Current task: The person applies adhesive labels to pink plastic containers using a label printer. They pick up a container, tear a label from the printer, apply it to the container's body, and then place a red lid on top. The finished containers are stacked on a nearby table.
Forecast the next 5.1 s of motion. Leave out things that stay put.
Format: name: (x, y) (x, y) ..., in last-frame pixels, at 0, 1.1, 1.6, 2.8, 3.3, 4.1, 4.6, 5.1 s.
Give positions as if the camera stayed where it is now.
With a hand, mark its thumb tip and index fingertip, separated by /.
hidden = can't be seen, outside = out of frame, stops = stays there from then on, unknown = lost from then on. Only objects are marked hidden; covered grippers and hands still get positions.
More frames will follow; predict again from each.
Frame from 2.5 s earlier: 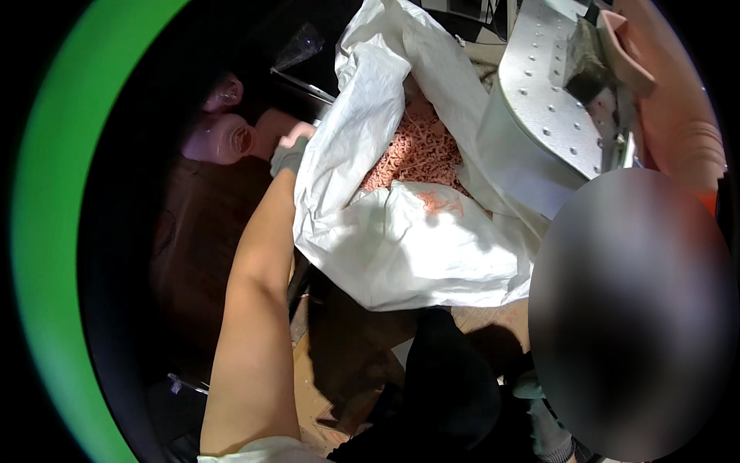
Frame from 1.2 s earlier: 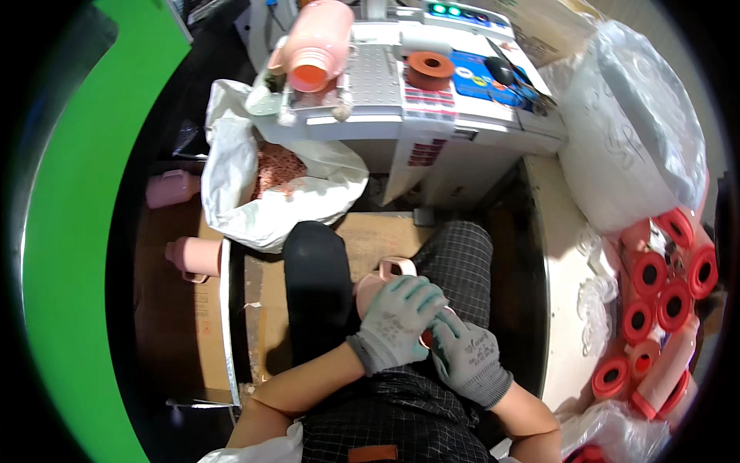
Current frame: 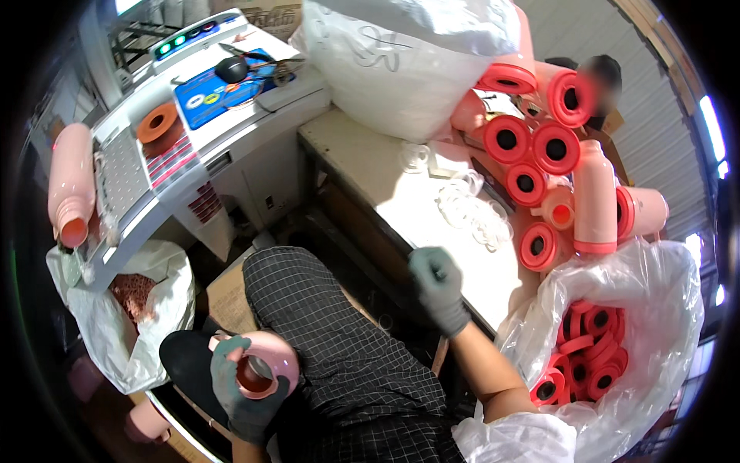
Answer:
strip of barcode labels: (194, 194) (194, 194) (194, 194) (194, 194) (194, 194) (187, 177) (182, 190) (184, 194)
small barcode label: hidden hidden hidden hidden hidden hidden (201, 209) (211, 285)
translucent white sealing ring: hidden (459, 228) (364, 238) (260, 355) hidden hidden hidden hidden
left hand: (274, 376)/(241, 345) (272, 376)/(240, 346) (290, 371)/(233, 345) (253, 367)/(244, 355) (252, 361)/(238, 344) (200, 199)/(189, 191) (200, 217)/(193, 214) (360, 380)/(346, 371)
right hand: (411, 262)/(413, 260) (459, 232)/(462, 225) (371, 258)/(368, 244) (283, 386)/(270, 369) (222, 233)/(232, 210) (214, 205)/(209, 197) (223, 206)/(220, 178) (369, 372)/(354, 329)

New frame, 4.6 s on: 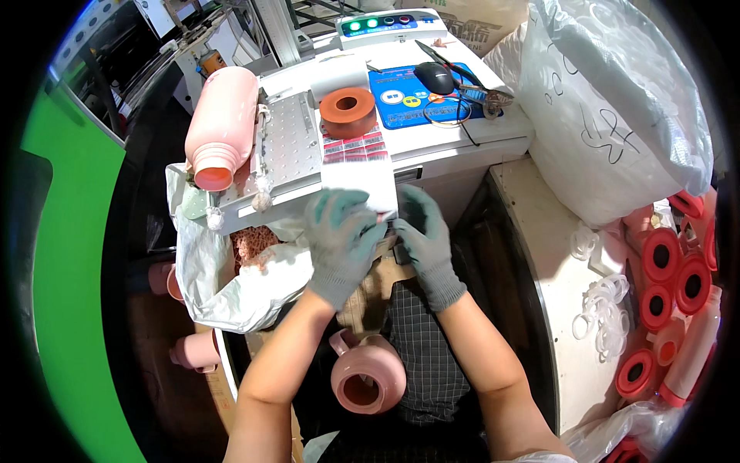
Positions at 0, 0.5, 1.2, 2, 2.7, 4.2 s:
pink plastic jug with handle: (368, 374) (374, 376) (370, 399) (420, 214) (209, 127) (222, 124)
pink plastic jug with handle: (222, 125) (222, 125) (222, 125) (219, 126) (299, 429) (339, 335)
small barcode label: (380, 216) (360, 295) (334, 394) (387, 130) hidden hidden
left hand: (375, 223)/(370, 218) (447, 437)/(445, 429) (326, 397)/(325, 397) (227, 198)/(224, 182) (330, 420)/(312, 405) (250, 304)/(260, 281)
right hand: (400, 218)/(407, 190) (451, 427)/(460, 383) (425, 444)/(450, 396) (489, 319)/(538, 231) (228, 187)/(199, 148) (629, 458)/(640, 431)

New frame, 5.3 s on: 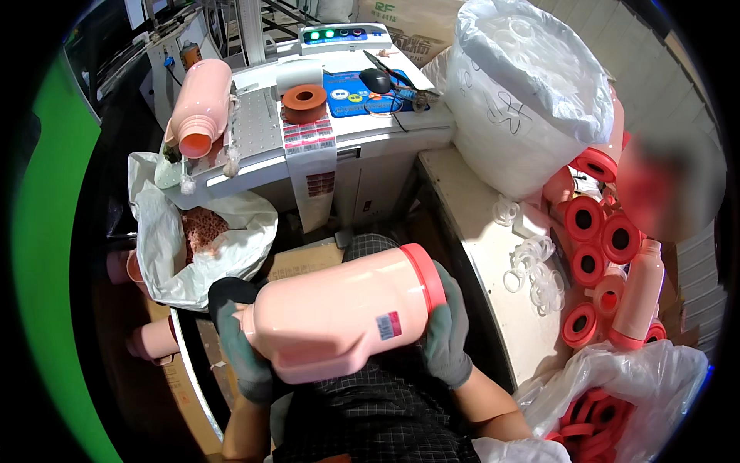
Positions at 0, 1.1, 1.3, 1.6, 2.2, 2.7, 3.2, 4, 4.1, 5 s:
pink plastic jug with handle: (335, 316) (696, 308) (673, 284) hidden hidden hidden hidden hidden hidden (665, 305)
pink plastic jug with handle: (134, 267) (134, 267) (134, 267) (134, 267) (137, 301) (193, 329) (326, 338) (297, 340) (285, 346) (336, 328)
red round lid: (424, 289) (689, 353) (682, 308) hidden hidden hidden hidden hidden hidden (670, 325)
small pink plastic sprue: hidden hidden hidden hidden hidden hidden (357, 358) (359, 353) (442, 291) hidden
left hand: (235, 319)/(251, 309) (385, 351)/(391, 307) (351, 344)/(350, 307) (228, 304)/(209, 294) (157, 310)/(156, 307) (195, 383)/(195, 358) (379, 370)/(365, 311) (349, 363)/(319, 320) (328, 366)/(298, 330) (329, 352)/(315, 302)
right hand: (437, 303)/(429, 265) (688, 334)/(690, 353) (657, 289)/(674, 299) (494, 278)/(513, 260) (369, 282)/(364, 257) (283, 344)/(274, 258) (391, 362)/(378, 347) (362, 348)/(359, 336) (404, 313)/(391, 297) (508, 292)/(511, 290)

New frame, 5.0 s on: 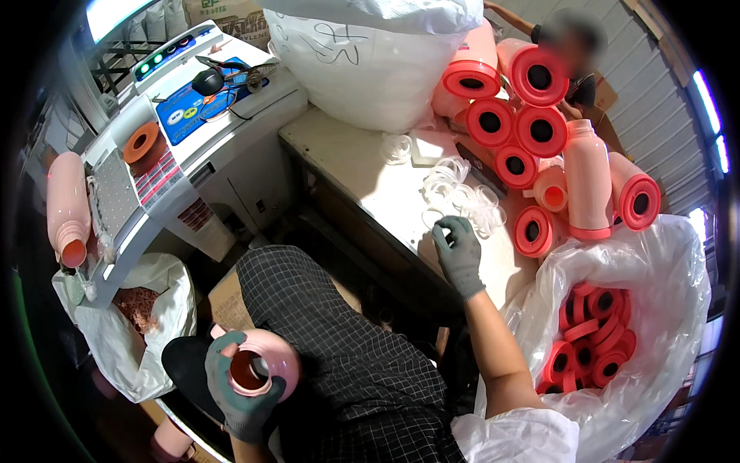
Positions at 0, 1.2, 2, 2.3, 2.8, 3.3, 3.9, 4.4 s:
pink plastic jug with handle: (261, 363) (245, 367) (246, 355) stops
small barcode label: hidden hidden hidden hidden hidden (186, 232) (191, 319) (202, 297)
translucent white sealing ring: (434, 219) (273, 373) (251, 365) hidden hidden hidden hidden hidden
left hand: (278, 382)/(235, 343) (288, 387)/(267, 375) (246, 369)/(235, 362) (242, 357)/(228, 339) (203, 240)/(210, 228) (186, 231)/(175, 227) (192, 325)/(191, 330) (269, 368)/(263, 361)
right hand: (436, 231)/(440, 227) (300, 395)/(282, 379) (271, 392)/(262, 378) (272, 378)/(258, 363) (214, 208)/(237, 175) (201, 227)/(202, 213) (265, 229)/(259, 208) (338, 368)/(329, 330)

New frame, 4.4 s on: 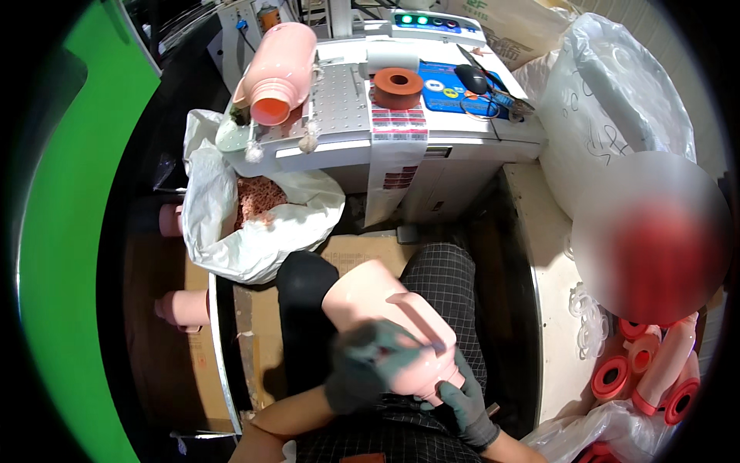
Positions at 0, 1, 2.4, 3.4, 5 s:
pink plastic jug with handle: (281, 69) (281, 69) (347, 366) (376, 348) (395, 327)
pink plastic jug with handle: (391, 328) (442, 286) (296, 55) (285, 70) (285, 70)
small barcode label: (376, 248) (436, 233) hidden hidden hidden
left hand: (410, 351)/(412, 342) (283, 206)/(265, 176) (372, 370)/(373, 318) (362, 315)/(373, 264) (318, 304)/(326, 311)
right hand: (440, 383)/(443, 348) (508, 347)/(508, 301) (279, 109)/(270, 72) (571, 454)/(575, 457) (471, 355)/(502, 304)

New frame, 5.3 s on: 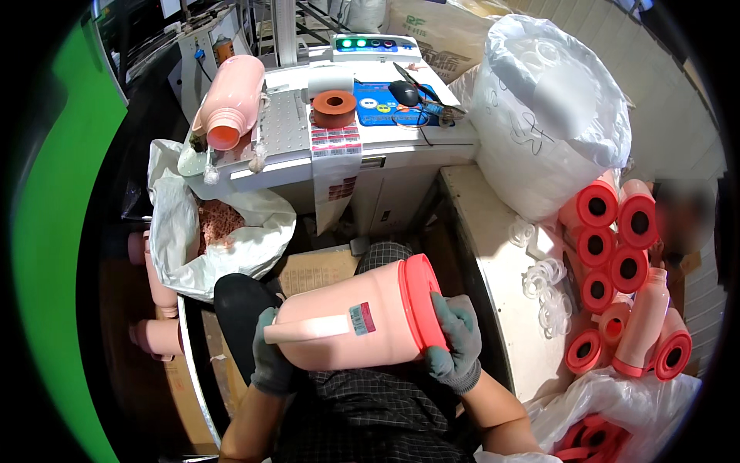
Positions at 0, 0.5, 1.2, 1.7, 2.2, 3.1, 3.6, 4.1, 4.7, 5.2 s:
pink plastic jug with handle: (345, 322) (364, 307) (675, 148) (638, 157) hidden hidden hidden hidden hidden hidden
pink plastic jug with handle: (162, 284) hidden hidden hidden hidden hidden (133, 323) (352, 295) (379, 364) (330, 372)
red round lid: (423, 306) (469, 277) (692, 187) (648, 167) stops
small barcode label: (362, 318) (430, 334) hidden hidden hidden hidden hidden hidden hidden hidden
left hand: (278, 312)/(289, 319) (284, 320)/(275, 296) (394, 319)/(386, 281) (353, 313)/(354, 297) (370, 329)/(365, 306) (175, 276)/(171, 276) (144, 328)/(144, 329) (283, 319)/(238, 286) (396, 373)/(401, 326) (395, 381)/(400, 323)
right hand: (419, 350)/(430, 298) (469, 297)/(452, 277) (662, 156)/(691, 173) (605, 168)/(630, 153) (395, 278)/(403, 241) (380, 297)/(387, 272) (372, 290)/(379, 263) (359, 319)/(384, 244) (389, 359)/(386, 335) (396, 367)/(403, 341)

